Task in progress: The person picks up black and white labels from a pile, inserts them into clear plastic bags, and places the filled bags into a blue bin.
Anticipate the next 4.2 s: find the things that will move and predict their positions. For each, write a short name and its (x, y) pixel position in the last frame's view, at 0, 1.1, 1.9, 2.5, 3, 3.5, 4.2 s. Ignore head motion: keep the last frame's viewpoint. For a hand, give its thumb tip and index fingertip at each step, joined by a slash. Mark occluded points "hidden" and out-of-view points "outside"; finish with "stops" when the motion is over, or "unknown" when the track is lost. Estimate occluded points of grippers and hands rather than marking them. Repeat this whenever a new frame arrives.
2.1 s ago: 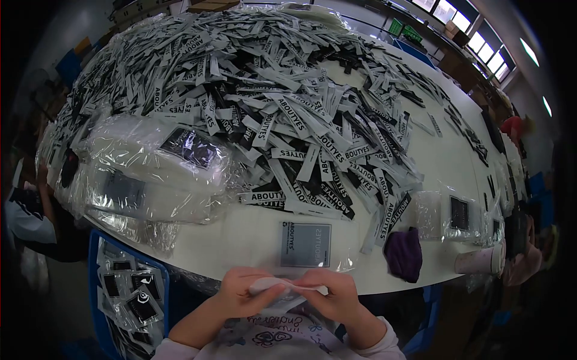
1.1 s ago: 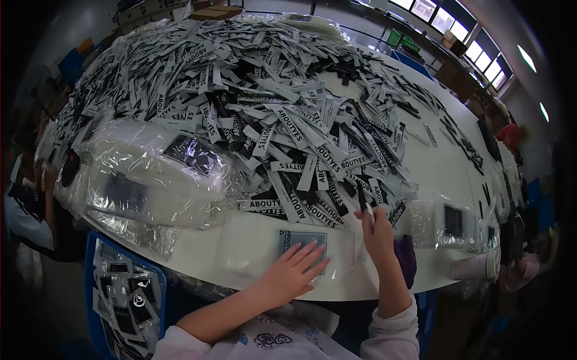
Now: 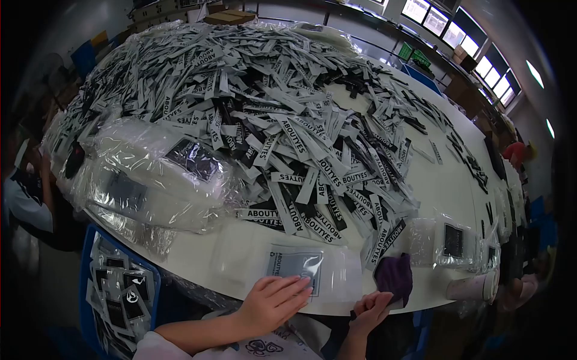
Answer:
clear plastic bag with grey print: (302, 272) (269, 310) (247, 297) (261, 304) (260, 303) (258, 311) (105, 304)
black and white labels: (377, 309) (310, 311) (366, 309) (312, 310) (275, 308) hidden hidden
left hand: (299, 304)/(308, 291) (282, 329)/(291, 289) (270, 320)/(257, 267) (287, 329)/(280, 276) (277, 324)/(279, 270) (261, 312)/(264, 306) (136, 297)/(112, 283)
right hand: (375, 290)/(369, 295) (281, 318)/(289, 310) (369, 304)/(365, 302) (300, 309)/(287, 288) (280, 323)/(282, 313) unknown

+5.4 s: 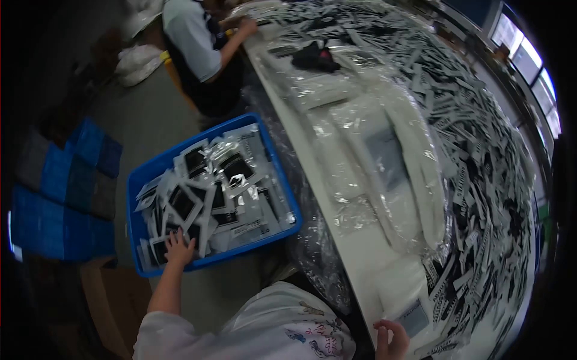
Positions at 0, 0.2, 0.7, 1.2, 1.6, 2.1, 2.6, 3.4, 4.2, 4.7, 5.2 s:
clear plastic bag with grey print: (408, 315) (408, 315) (409, 315) (398, 318) (405, 323) (383, 329) (373, 333) (376, 327) (380, 335) (382, 332) (371, 320)
black and white labels: hidden hidden (465, 291) outside (461, 350) outside outside (406, 352) (397, 348) hidden hidden
left hand: (194, 240)/(178, 229) (207, 217)/(197, 200) (394, 345)/(414, 343) (392, 335)/(409, 333) (400, 335)/(416, 337) (374, 344)/(396, 349) (372, 354)/(398, 357) (379, 346)/(418, 331) (383, 358)/(430, 330) (393, 343)/(416, 327) (387, 321)/(398, 318)

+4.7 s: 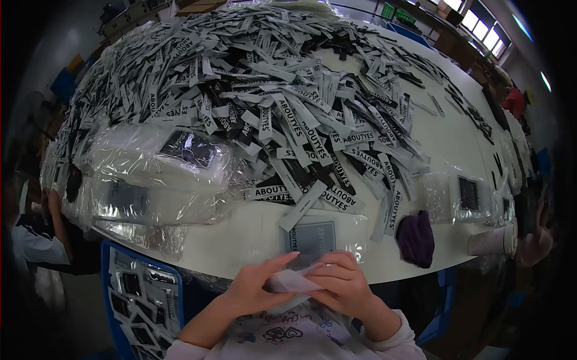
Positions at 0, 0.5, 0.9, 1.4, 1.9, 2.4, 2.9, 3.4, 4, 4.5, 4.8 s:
clear plastic bag with grey print: (288, 283) (257, 290) (142, 295) hidden hidden hidden hidden hidden hidden hidden hidden
clear plastic bag with grey print: (307, 242) (307, 242) (307, 242) (306, 243) (303, 246) (308, 239) (312, 254) (296, 274) (291, 285) stops
black and white labels: hidden hidden (300, 193) (389, 181) (411, 250) (429, 279) (385, 256) (345, 289) (334, 276) (337, 281) (306, 294)
left hand: (294, 291)/(294, 258) (235, 294)/(244, 282) (159, 299)/(149, 282) (318, 276)/(330, 256) (304, 273)/(314, 259) (299, 270)/(310, 252) (316, 287)/(332, 272) (311, 294)/(320, 262) (300, 303)/(310, 267) (312, 305)/(299, 252) (307, 306)/(301, 252)
right hand: (308, 291)/(307, 276) (287, 281)/(281, 271) (313, 206)/(311, 197) (384, 193)/(394, 189) (415, 253)/(420, 246) (427, 268)/(429, 265) (369, 260)/(372, 257) (316, 283)/(320, 274) (311, 291)/(320, 275) (326, 288)/(307, 264) (305, 304)/(309, 281)

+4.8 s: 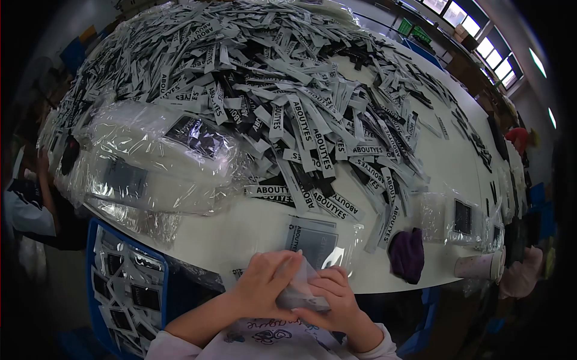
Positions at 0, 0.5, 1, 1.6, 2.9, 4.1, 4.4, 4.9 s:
clear plastic bag with grey print: (307, 247) (307, 247) (307, 247) (307, 247) (299, 250) (315, 250) (332, 251) (325, 267)
black and white labels: hidden hidden hidden (305, 180) (304, 196) (405, 260) (408, 291) (375, 265)
left hand: (298, 309)/(300, 256) (288, 294)/(294, 247) (262, 294)/(269, 285) (234, 299)/(232, 270) (304, 276)/(317, 254) (313, 279)/(319, 257) (308, 281)/(316, 262) (321, 292)/(337, 273)
right hand: (298, 307)/(305, 285) (300, 303)/(298, 289) (291, 296)/(290, 287) (303, 192)/(309, 178) (315, 198)/(306, 188) (401, 268)/(410, 259) (402, 284)/(404, 285) (340, 271)/(355, 253)

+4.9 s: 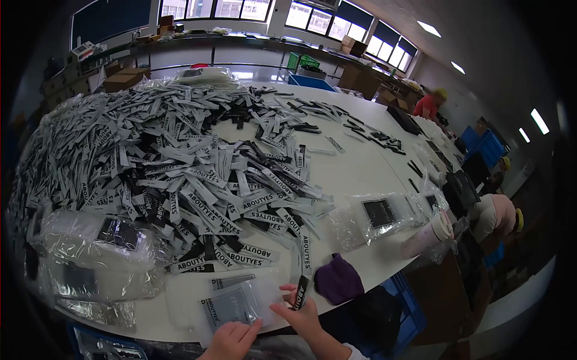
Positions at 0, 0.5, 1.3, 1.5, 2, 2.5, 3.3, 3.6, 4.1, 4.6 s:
clear plastic bag with grey print: (236, 308) (229, 322) (223, 326) (220, 329) (226, 334) (231, 336) (220, 337) outside outside hidden
black and white labels: (300, 292) (266, 326) (297, 293) (260, 318) (239, 337) hidden hidden hidden hidden hidden
black and white labels: hidden hidden hidden hidden hidden hidden hidden (228, 237) (217, 225) (270, 225)
left hand: (261, 329)/(257, 310) (260, 343)/(235, 304) (243, 339)/(224, 304) (252, 336)/(219, 300) (253, 347)/(220, 302) (235, 345)/(218, 302) (212, 340)/(212, 330) outside/(126, 356) outside (246, 320)/(248, 305)
right hand: (270, 308)/(278, 289) (246, 332)/(244, 317) (271, 309)/(272, 304) (258, 318)/(244, 309) (243, 337)/(232, 321) (246, 344)/(235, 339) (230, 338)/(226, 330) (221, 249)/(221, 236) (223, 233)/(213, 223) (262, 227)/(258, 218)

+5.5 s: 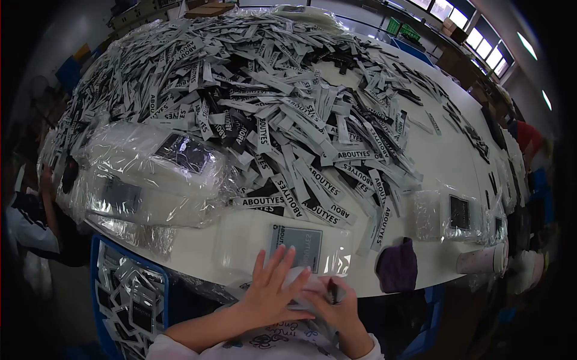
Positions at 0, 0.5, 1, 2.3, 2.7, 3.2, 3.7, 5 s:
clear plastic bag with grey print: (285, 289) (256, 291) (263, 294) (263, 297) (263, 293) (261, 293) (259, 297) (131, 284)
black and white labels: (333, 290) (292, 301) (312, 285) (303, 292) (309, 277) (310, 287) (276, 302) hidden
left hand: (307, 306)/(310, 270) (281, 309)/(266, 271) (277, 311)/(283, 279) (284, 322)/(280, 271) (274, 309)/(286, 283) (289, 311)/(269, 260) (282, 314)/(271, 255) (140, 302)/(131, 287)
right hand: (307, 296)/(315, 284) (268, 308)/(267, 294) (289, 298)/(301, 287) (288, 301)/(284, 290) (295, 284)/(297, 277) (313, 283)/(280, 275) (281, 310)/(277, 297) (296, 187)/(312, 184)

